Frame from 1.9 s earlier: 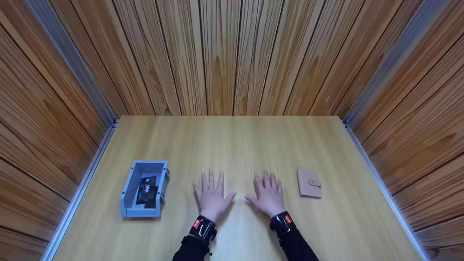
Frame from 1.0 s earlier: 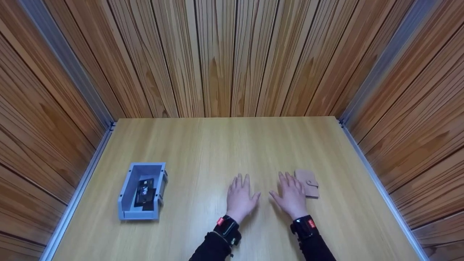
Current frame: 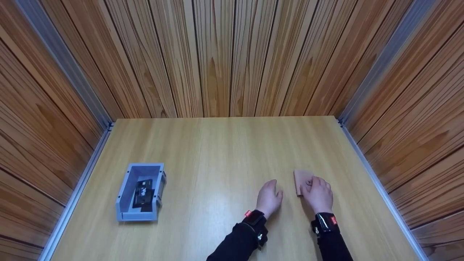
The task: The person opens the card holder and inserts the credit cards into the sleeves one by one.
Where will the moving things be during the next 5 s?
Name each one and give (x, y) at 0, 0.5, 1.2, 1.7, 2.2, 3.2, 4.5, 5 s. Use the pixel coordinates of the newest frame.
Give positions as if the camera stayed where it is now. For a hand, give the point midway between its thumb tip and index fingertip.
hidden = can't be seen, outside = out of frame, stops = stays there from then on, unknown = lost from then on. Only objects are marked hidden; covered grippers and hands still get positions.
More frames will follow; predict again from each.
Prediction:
pink card holder: (304, 183) (304, 183) (304, 183) (301, 187) (286, 185) (256, 183) (239, 184) (238, 184)
left hand: (281, 186) (289, 185) (301, 190) (294, 188) (280, 185) (251, 182) (234, 184) (233, 184)
right hand: (311, 183) (316, 183) (315, 184) (311, 187) (297, 184) (267, 182) (250, 183) (250, 184)

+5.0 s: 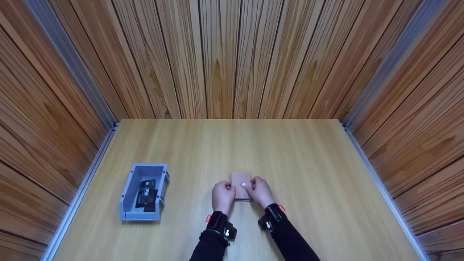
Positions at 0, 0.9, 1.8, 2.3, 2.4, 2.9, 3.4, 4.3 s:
right hand: (253, 186) (252, 183) (247, 186) (248, 185) (249, 185) (250, 185) (250, 185) (262, 180)

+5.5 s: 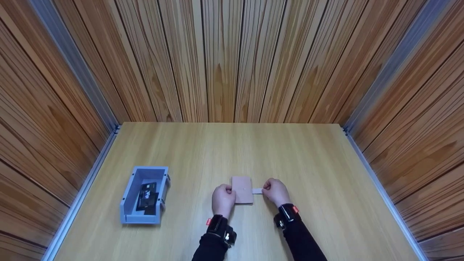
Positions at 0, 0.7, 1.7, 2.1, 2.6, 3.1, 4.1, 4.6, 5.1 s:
left hand: (236, 191) (236, 189) (257, 194) (257, 194) (255, 195) (254, 195) (249, 188) (238, 188) (227, 189)

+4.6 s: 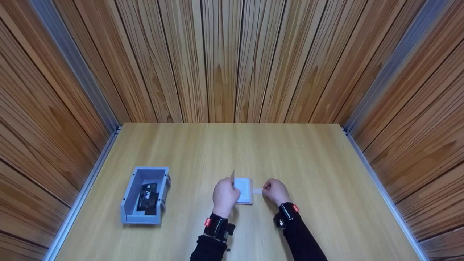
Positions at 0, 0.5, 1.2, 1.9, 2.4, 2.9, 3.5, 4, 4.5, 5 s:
pink card holder: (241, 190) (237, 190) (234, 191) stops
left hand: (238, 188) (227, 189) (216, 196) stops
right hand: (269, 191) (268, 191) (269, 190) (269, 191) (268, 191) (267, 190) (254, 183) (249, 183) stops

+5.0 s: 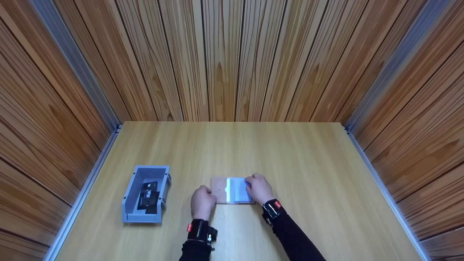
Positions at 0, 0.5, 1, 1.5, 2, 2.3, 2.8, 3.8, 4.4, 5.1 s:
right hand: (249, 184) (248, 186) (244, 188) (242, 189) (240, 188) (241, 188) (241, 188) (250, 182) (254, 184) (254, 185)

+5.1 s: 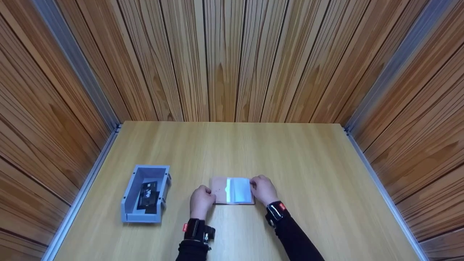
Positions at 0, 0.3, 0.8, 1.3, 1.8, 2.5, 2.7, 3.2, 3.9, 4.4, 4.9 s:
left hand: (215, 195) (216, 192) (206, 183) (178, 177) (156, 185) (155, 195) stops

